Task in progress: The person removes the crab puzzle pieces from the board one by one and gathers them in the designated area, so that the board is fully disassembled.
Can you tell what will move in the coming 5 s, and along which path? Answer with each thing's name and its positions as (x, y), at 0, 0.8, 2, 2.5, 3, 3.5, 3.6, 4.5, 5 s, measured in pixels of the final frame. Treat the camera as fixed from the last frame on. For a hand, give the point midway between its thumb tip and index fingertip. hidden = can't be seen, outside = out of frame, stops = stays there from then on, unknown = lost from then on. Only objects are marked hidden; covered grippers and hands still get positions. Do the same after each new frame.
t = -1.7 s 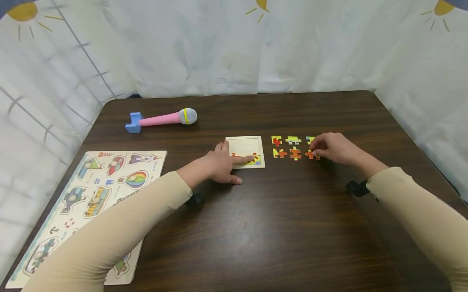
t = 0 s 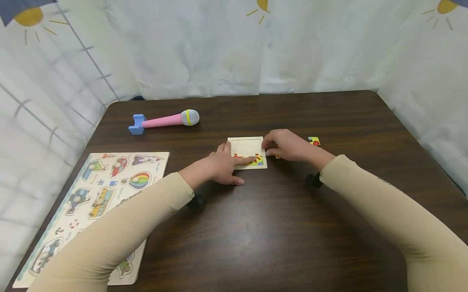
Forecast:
yellow corner puzzle piece with red crab legs: (237, 157) (237, 157) (237, 157) (238, 153) (278, 154) (283, 166) stops
right hand: (260, 153) (251, 156) (230, 155) (232, 150) (273, 151) (278, 163) stops

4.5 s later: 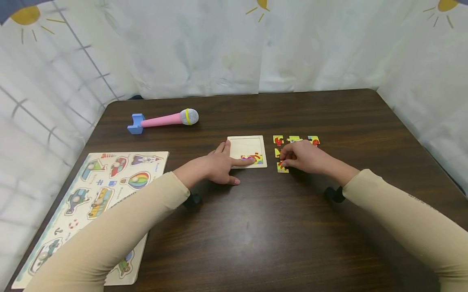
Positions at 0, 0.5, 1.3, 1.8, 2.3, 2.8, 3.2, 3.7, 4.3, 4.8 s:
right hand: (276, 165) (277, 164) (247, 156) (243, 157) stops

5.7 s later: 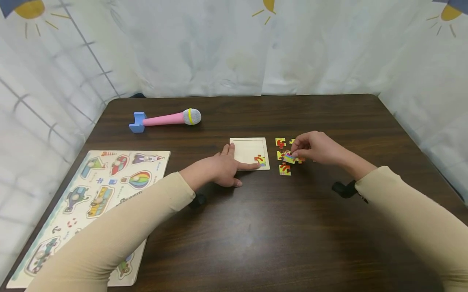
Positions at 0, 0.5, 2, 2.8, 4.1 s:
puzzle edge piece with blue and pink stripes: (290, 157) (304, 170) stops
right hand: (287, 157) (301, 168) (301, 173) (265, 160) (255, 159)

